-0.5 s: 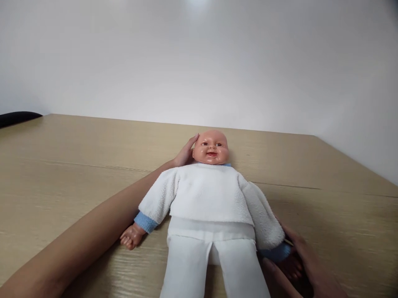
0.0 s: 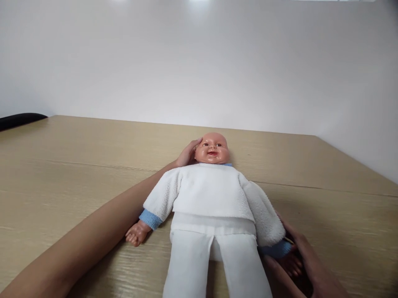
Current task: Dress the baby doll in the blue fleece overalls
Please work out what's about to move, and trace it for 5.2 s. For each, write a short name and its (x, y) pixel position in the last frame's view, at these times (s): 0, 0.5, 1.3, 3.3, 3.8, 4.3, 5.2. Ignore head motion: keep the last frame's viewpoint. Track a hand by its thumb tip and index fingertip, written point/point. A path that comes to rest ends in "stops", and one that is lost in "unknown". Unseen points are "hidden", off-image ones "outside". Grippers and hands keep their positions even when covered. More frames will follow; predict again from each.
left hand: (203, 138)/(217, 145) (205, 141)/(217, 147) (190, 147)/(195, 145) unknown

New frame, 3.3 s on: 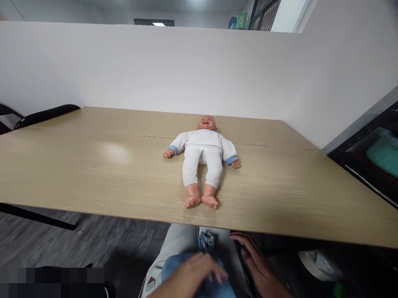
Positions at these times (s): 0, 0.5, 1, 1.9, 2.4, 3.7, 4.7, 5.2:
blue fleece overalls: hidden (194, 272) (209, 273) (209, 227) (207, 175) (211, 163) (206, 187) (198, 188)
right hand: (242, 250)/(230, 240) (202, 259)/(203, 240) (229, 256)/(221, 254) (244, 244)/(232, 210) (225, 184)/(214, 173) (221, 175)/(205, 173) (207, 180)/(208, 184) (202, 188)/(203, 190)

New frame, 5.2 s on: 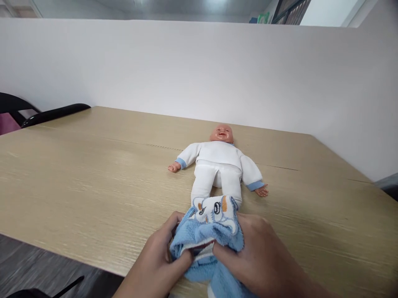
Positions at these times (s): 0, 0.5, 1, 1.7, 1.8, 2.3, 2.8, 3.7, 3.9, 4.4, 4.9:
blue fleece overalls: (211, 240) (209, 242) (211, 242) (220, 216) (222, 216) (230, 219) (228, 220) (236, 217) (233, 218) (236, 225) (237, 219)
left hand: (196, 246)/(198, 232) (192, 244)/(195, 234) (193, 244)/(191, 226) (192, 200)/(195, 193) (194, 203)/(196, 193) (224, 192)/(221, 176) (238, 207)/(237, 203) (228, 226)/(237, 220) (226, 224)/(232, 224) (206, 238)/(223, 232) (212, 232)/(222, 219)
right hand: (216, 241)/(219, 246) (213, 241)/(210, 226) (218, 248)/(206, 227) (220, 220)/(218, 200) (227, 220)/(225, 201) (254, 213)/(234, 193) (254, 226)/(240, 216) (258, 206)/(240, 203) (262, 238)/(233, 218) (254, 221)/(234, 219) (267, 240)/(258, 250)

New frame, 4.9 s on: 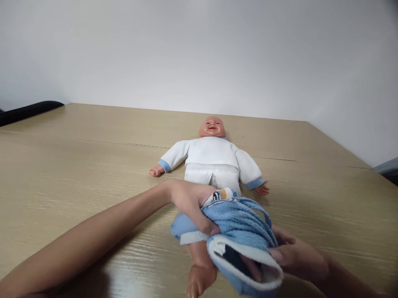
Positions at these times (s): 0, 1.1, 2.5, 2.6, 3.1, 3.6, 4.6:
blue fleece overalls: (233, 232) hidden (245, 238) (242, 229) (234, 218) (220, 217) (206, 213)

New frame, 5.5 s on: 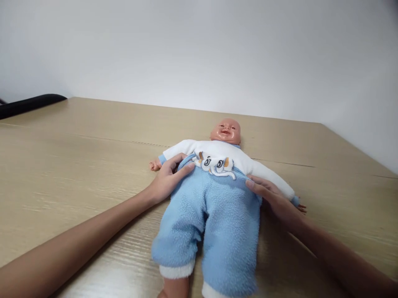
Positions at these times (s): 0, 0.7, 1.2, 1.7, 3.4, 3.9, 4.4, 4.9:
blue fleece overalls: (211, 215) (215, 213) (216, 215) (220, 211) (222, 212) (228, 219) (223, 221) (217, 220)
left hand: (196, 163)/(194, 167) (190, 160)/(193, 162) (180, 183)/(190, 174) (185, 172)/(192, 173) (185, 181)/(196, 171) (189, 177)/(191, 175) (184, 174)/(185, 176) (210, 171)/(207, 164)
right hand: (244, 179)/(238, 186) (254, 168)/(235, 166) (254, 204)/(244, 185) (260, 182)/(246, 179) (256, 194)/(254, 199) unknown

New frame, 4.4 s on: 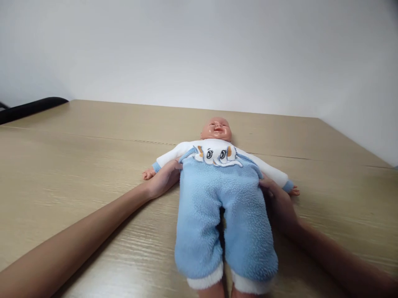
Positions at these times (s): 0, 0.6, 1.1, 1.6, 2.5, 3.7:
left hand: (186, 167)/(187, 169) (210, 163)/(207, 157) (189, 168)/(189, 173) (189, 158)/(194, 153) (190, 163)/(189, 168) (186, 155)/(183, 163)

